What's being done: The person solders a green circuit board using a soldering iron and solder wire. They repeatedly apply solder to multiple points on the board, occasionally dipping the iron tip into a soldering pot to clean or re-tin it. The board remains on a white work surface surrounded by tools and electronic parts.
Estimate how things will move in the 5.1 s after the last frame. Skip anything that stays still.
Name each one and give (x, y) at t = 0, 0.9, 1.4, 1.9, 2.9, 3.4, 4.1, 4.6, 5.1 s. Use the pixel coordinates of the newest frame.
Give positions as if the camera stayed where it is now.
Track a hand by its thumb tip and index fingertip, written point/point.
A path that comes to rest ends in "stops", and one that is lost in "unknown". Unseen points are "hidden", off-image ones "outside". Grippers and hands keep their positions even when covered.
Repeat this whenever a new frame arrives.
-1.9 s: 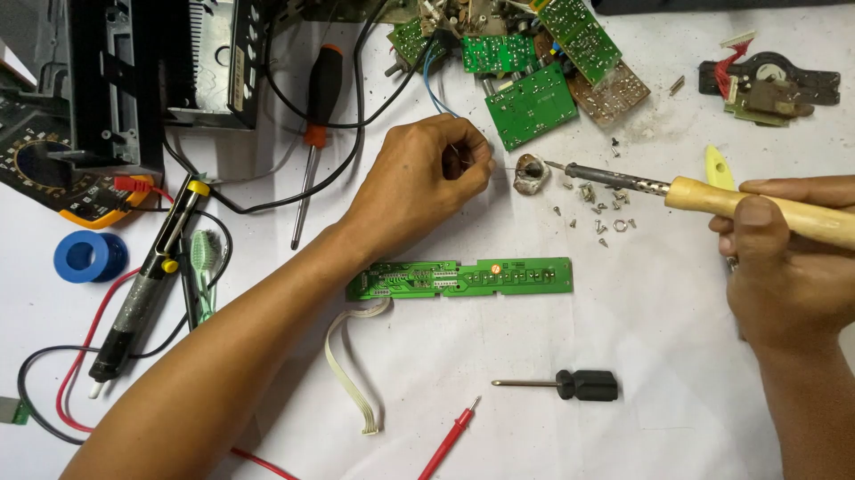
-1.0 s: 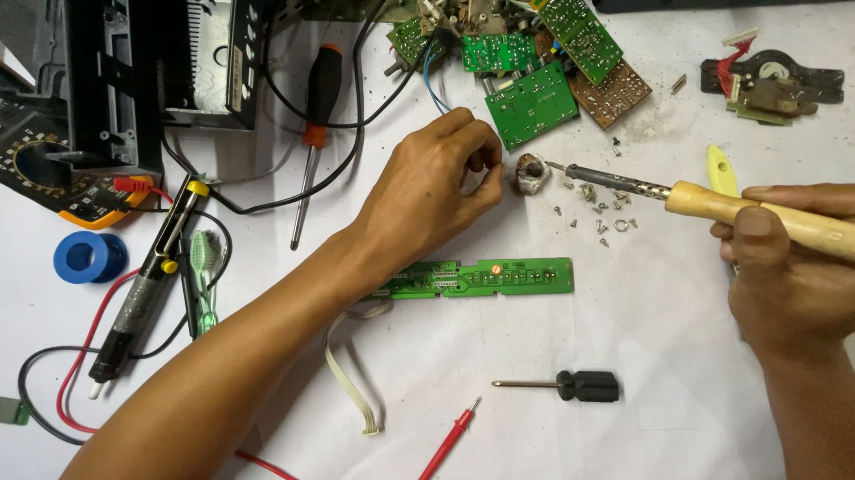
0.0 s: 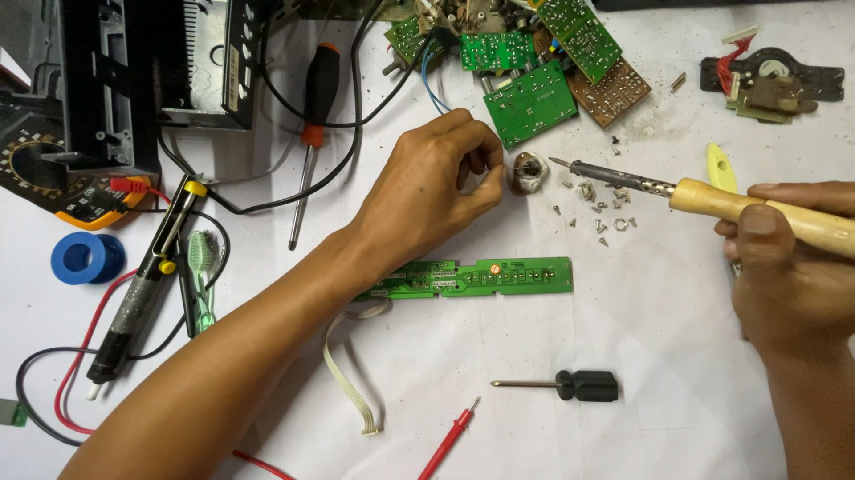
soldering iron with wooden handle: (699, 197) (695, 199) (697, 198) (691, 199) (669, 201) (696, 196) stops
right hand: (765, 197)/(767, 196) (757, 199)/(761, 198) (758, 202)/(765, 198) (752, 193)/(757, 201) (714, 201)/(737, 195) (762, 195)/(762, 197) (760, 201)/(764, 197) (755, 197)/(760, 196) (754, 194)/(758, 196)

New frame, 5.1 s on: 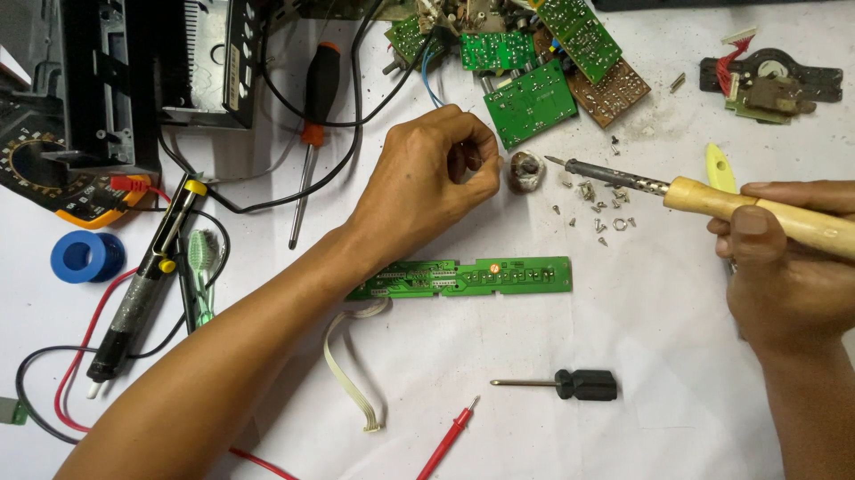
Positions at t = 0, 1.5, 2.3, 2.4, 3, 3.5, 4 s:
soldering iron with wooden handle: (693, 196) (693, 197) (694, 196) (693, 196) (692, 197) (693, 196) (716, 188)
thin piece of solder wire: (508, 160) (507, 164) (506, 161) (506, 161) (507, 161) (507, 156) (512, 139)
left hand: (485, 167)/(485, 170) (488, 172)/(486, 173) (483, 169)/(485, 171) (486, 163)/(486, 169) (485, 167)/(484, 171) (487, 158)/(486, 167) (493, 140)/(485, 150)
right hand: (753, 194)/(756, 197) (750, 202)/(760, 197) (755, 201)/(761, 199) (752, 205)/(760, 200) (749, 201)/(757, 199) (752, 203)/(762, 199) (791, 185)/(781, 184)

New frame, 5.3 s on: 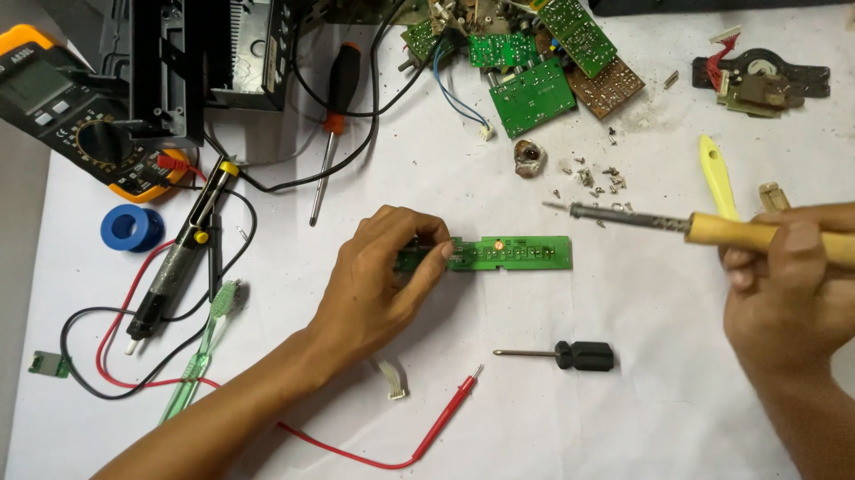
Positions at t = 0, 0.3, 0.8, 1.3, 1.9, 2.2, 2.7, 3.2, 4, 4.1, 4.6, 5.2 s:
soldering iron with wooden handle: (715, 229) (680, 274) (712, 282) (693, 291) (663, 297) (658, 295) (652, 297) stops
thin piece of solder wire: (470, 251) (477, 246) (498, 258) (500, 252) (493, 249) stops
left hand: (446, 248)/(443, 247) (448, 250)/(446, 247) (467, 262)/(474, 256) (472, 253)/(472, 253) (466, 246)/(465, 248) stops
right hand: (804, 221)/(776, 235) (743, 263)/(737, 272) (788, 277)/(773, 266) (776, 298)/(758, 295) (733, 304)/(722, 298) (725, 309)/(724, 294) (709, 308)/(722, 295) (711, 304)/(723, 294) (704, 309)/(718, 291) stops

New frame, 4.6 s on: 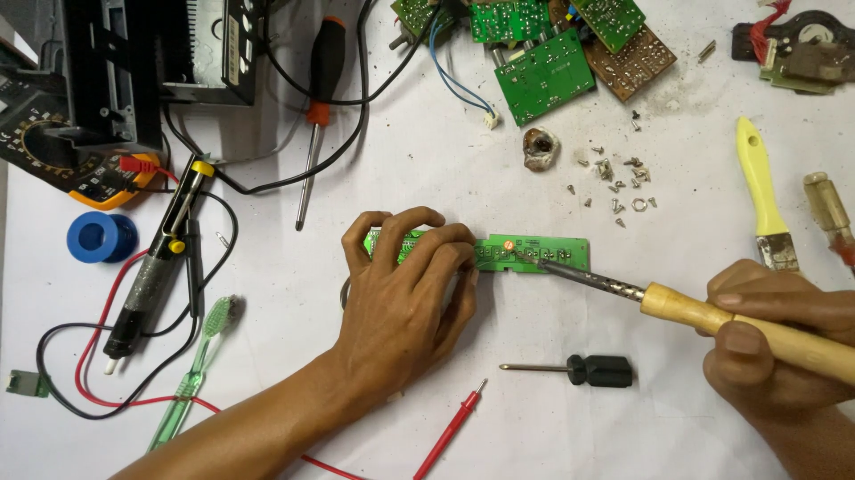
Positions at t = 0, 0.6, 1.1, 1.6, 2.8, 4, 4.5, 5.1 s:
right hand: (738, 323)/(756, 302) (736, 331)/(754, 304) (735, 332)/(753, 305) (734, 330)/(747, 306) (735, 332)/(753, 305) (736, 328)/(754, 302) (732, 328)/(751, 305) (759, 325)/(760, 301)

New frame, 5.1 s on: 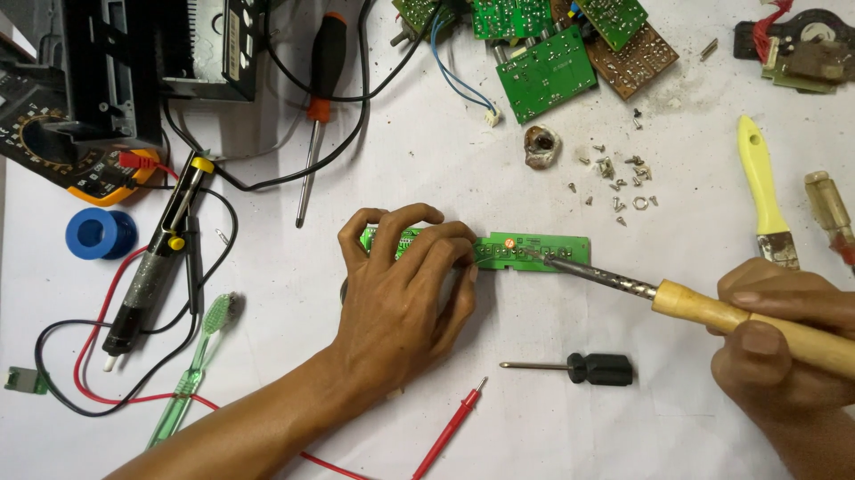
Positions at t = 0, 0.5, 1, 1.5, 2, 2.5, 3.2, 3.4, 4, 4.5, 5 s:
soldering iron with wooden handle: (684, 303) (682, 300) (692, 297) (690, 296) (678, 303) (665, 307) (657, 304) stops
thin piece of solder wire: (494, 257) (488, 257) (448, 238) (459, 232) (478, 254) stops
left hand: (468, 261)/(465, 258) (463, 263)/(461, 260) (421, 248)/(421, 240) (428, 244)/(427, 235) (454, 257)/(455, 260) stops
right hand: (760, 323)/(761, 300) (753, 315)/(756, 298) (774, 318)/(766, 297) (767, 319)/(765, 293) (748, 326)/(759, 297) (725, 336)/(751, 300) (716, 324)/(742, 299) (712, 324)/(736, 299) (706, 320)/(722, 300) stops

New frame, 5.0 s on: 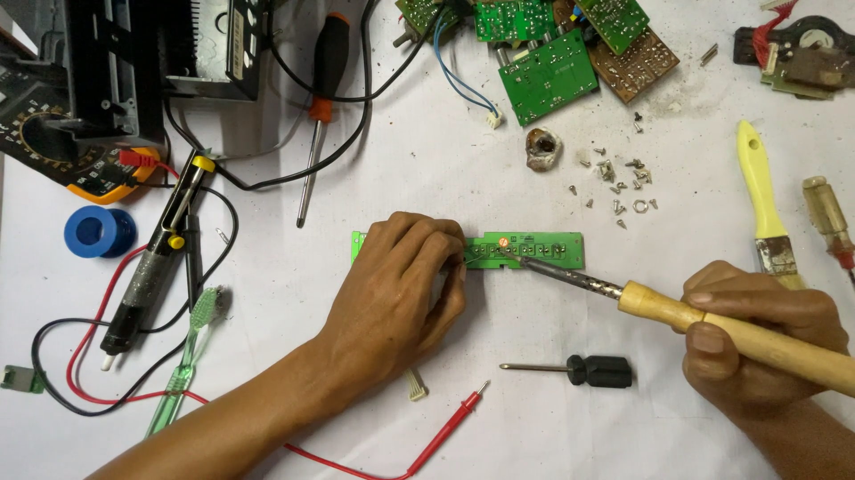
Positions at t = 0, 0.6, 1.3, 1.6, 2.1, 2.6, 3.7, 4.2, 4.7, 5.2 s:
soldering iron with wooden handle: (653, 305) (664, 304) (655, 301) (655, 302) (653, 302) (662, 300) (657, 307) (678, 293) outside (755, 109)
thin piece of solder wire: (481, 257) (479, 257) (474, 253) (472, 252) (473, 253) (472, 254) (473, 256) (474, 257) (471, 262) (502, 179)
left hand: (459, 263)/(454, 260) (459, 264)/(454, 259) (450, 264)/(447, 258) (450, 262)/(450, 256) (450, 264)/(447, 258) (451, 263)/(449, 258) (450, 265)/(448, 259) (452, 265)/(449, 262) (445, 272)/(442, 269) (469, 177)/(463, 192)
right hand: (704, 323)/(720, 303) (727, 327)/(752, 298) (707, 319)/(724, 298) (714, 318)/(734, 300) (708, 322)/(734, 301) (723, 324)/(747, 295) (720, 330)/(740, 302) (753, 314)/(753, 293) outside outside/(831, 101)

